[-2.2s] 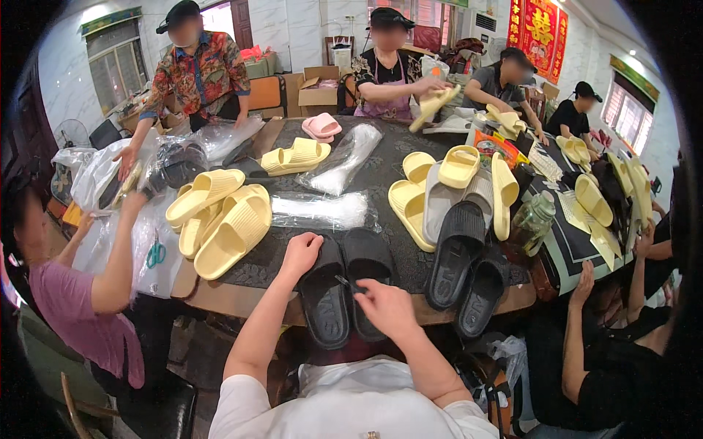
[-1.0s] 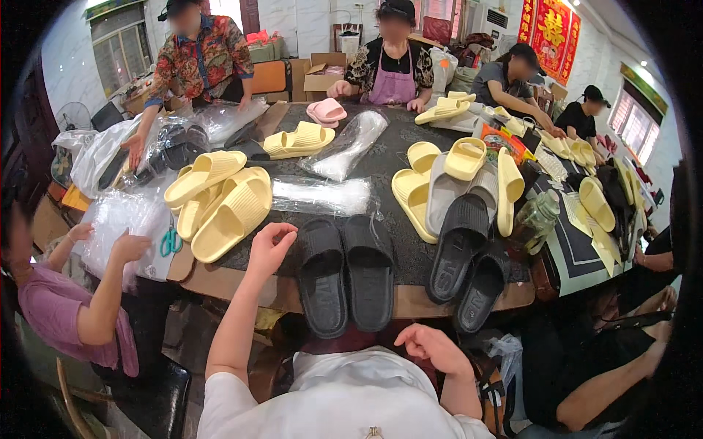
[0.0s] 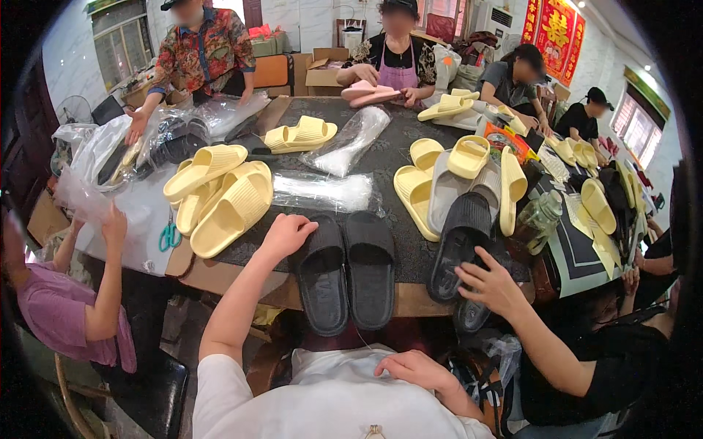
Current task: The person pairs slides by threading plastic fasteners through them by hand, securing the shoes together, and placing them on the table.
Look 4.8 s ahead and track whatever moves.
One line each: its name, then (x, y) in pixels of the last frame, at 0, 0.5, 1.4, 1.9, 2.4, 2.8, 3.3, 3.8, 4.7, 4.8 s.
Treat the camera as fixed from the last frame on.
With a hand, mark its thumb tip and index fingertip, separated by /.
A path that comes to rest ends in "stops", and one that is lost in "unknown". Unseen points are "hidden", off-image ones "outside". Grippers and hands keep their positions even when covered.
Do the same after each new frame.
pair of black slides: (346, 270) (346, 270) (346, 270) (346, 270) (346, 270) (365, 280) (369, 291) stops
thin clear plastic fastener: (350, 302) (347, 293) (340, 267) (359, 270) (365, 262) (356, 283) (382, 256) (383, 255) (375, 238) (372, 233)
left hand: (315, 225)/(309, 227) (314, 226)/(308, 229) (303, 222)/(294, 225) (305, 212)/(301, 213) (334, 214)/(331, 211) (373, 232)/(369, 230) (391, 242)/(387, 244) (392, 242)/(392, 243) (377, 222)/(376, 223) (372, 217)/(371, 218)
right hand: (385, 364)/(378, 370) (352, 343)/(348, 351) (346, 281)/(342, 292) (420, 303)/(413, 304) (431, 251)/(428, 262) (382, 269)/(377, 272) (387, 267)/(384, 269) (390, 267)/(388, 262) (392, 292)/(388, 277) (389, 301)/(384, 283)

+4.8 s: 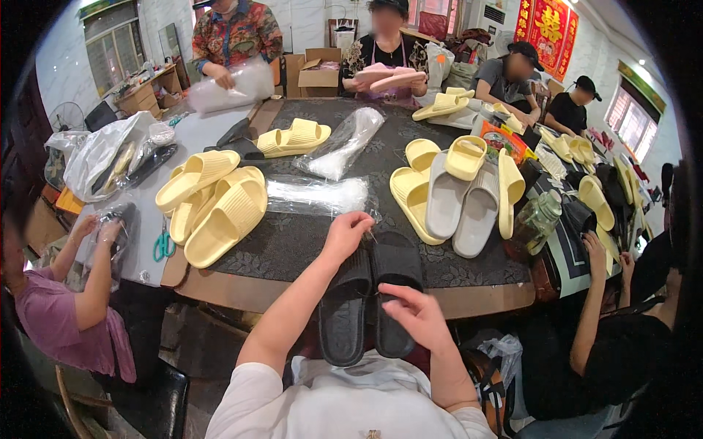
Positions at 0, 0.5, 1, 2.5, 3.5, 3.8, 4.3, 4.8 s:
thin clear plastic fastener: (371, 238) (371, 232) (373, 225) (375, 225) (374, 227) (376, 224) (373, 226) (377, 220)
right hand: (390, 308)/(384, 290) (372, 237)/(374, 236) (378, 230)/(377, 229) (376, 232)/(378, 231) (378, 232)/(378, 230) (380, 229)/(380, 227) (376, 230)/(376, 231) (381, 226)/(381, 225)

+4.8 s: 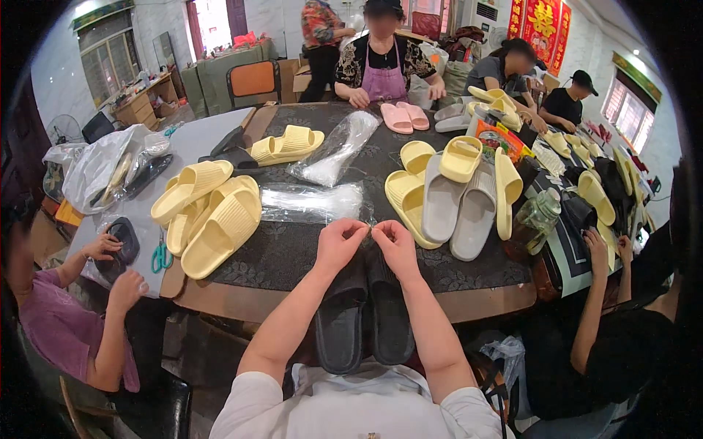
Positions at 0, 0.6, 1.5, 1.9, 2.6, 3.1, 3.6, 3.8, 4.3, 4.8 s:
pair of black slides: (365, 306) (365, 306) (368, 307) (455, 241) (482, 215) stops
pair of yellow slides: (211, 210) (211, 210) (211, 210) (211, 210) (211, 210) (211, 210) (208, 214) (212, 211) (335, 277) (362, 275)
left hand: (366, 230)/(363, 227) (364, 232)/(363, 231) (354, 220)/(359, 220) (352, 221)/(354, 218) (359, 229)/(360, 226) (302, 233)/(300, 214) (216, 219)/(199, 169) (209, 202)/(216, 188) (321, 266)/(327, 245) (336, 279)/(347, 262)
right hand: (374, 231)/(375, 231) (374, 233)/(377, 231) (362, 300)/(380, 303) (459, 262)/(472, 263) (470, 248)/(499, 236) (402, 277)/(405, 266) (395, 280)/(395, 277) (395, 281)/(396, 278) (375, 298)/(391, 260) (408, 255)/(414, 241)

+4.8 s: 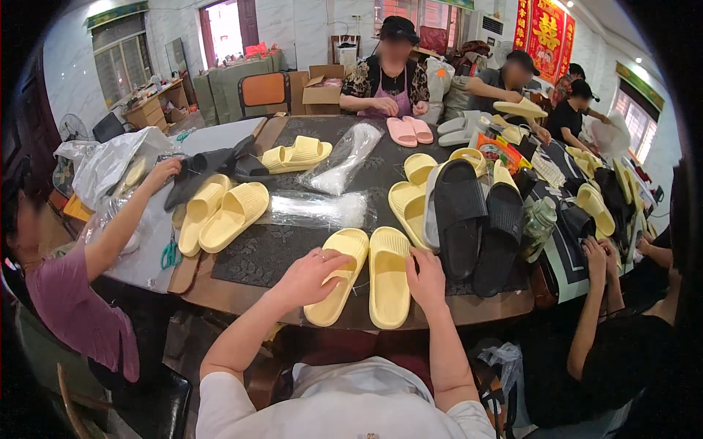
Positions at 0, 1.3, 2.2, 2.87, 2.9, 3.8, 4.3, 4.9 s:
left hand: (339, 280)/(349, 263) (362, 240)/(360, 234) stops
right hand: (408, 260)/(414, 246) (384, 224)/(384, 222) (376, 229)/(377, 231) (382, 226)/(382, 228) (380, 227)/(380, 229) (369, 234)/(369, 231) (374, 231)/(371, 227) (383, 226)/(381, 225)

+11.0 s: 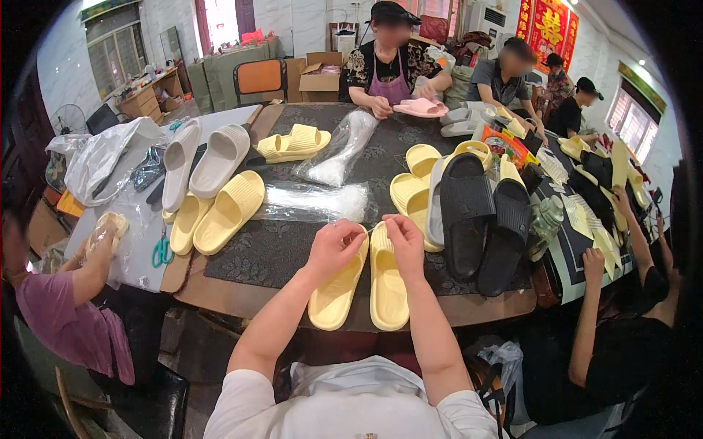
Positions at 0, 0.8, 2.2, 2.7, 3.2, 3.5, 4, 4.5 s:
right hand: (386, 223)/(383, 219) (390, 222)/(386, 217) (375, 231)/(374, 228) (378, 229)/(376, 225) (387, 223)/(384, 221) (375, 231)/(373, 228) (378, 228)/(377, 224) (380, 227)/(378, 224)

